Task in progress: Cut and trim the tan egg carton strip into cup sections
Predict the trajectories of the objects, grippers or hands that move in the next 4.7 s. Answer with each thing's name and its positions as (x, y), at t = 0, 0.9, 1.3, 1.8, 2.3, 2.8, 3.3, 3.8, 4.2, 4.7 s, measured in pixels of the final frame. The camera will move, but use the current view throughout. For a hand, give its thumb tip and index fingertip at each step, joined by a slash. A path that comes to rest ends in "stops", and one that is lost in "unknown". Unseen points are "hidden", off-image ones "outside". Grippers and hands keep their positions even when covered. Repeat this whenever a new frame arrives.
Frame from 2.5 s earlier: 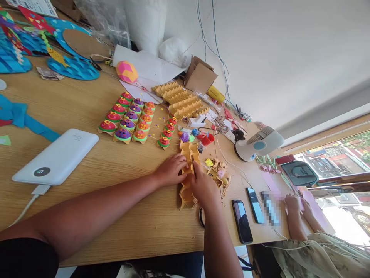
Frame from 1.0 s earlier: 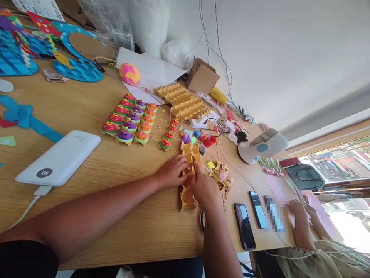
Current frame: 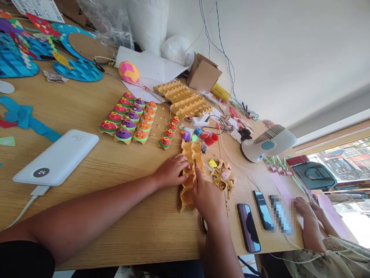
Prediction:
red and black utility knife: (195, 170) (194, 166) (202, 169) (206, 163) (211, 167) (208, 171) (212, 169) (206, 176) stops
right hand: (195, 180)/(197, 166) (194, 174)/(195, 160) (204, 178)/(204, 163) (204, 165)/(205, 159) (208, 161)/(206, 160) (198, 163)/(200, 162) (204, 160)/(205, 164) (197, 168)/(200, 167) stops

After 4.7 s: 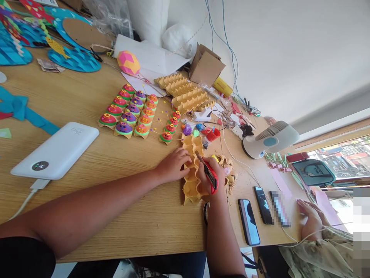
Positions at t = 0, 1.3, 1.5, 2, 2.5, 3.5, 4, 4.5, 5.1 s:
right hand: (200, 164)/(200, 162) (200, 166)/(201, 167) (200, 166)/(201, 168) (200, 168)/(201, 170) (199, 166)/(200, 169) stops

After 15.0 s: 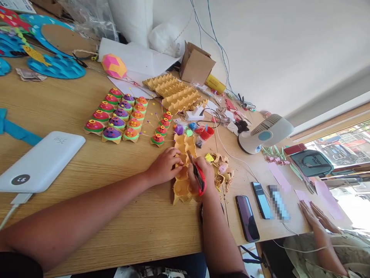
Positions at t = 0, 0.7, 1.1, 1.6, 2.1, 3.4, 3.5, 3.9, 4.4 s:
red and black utility knife: (198, 174) (194, 173) (193, 173) (193, 172) (197, 175) (197, 173) (199, 177) (205, 179) (202, 178)

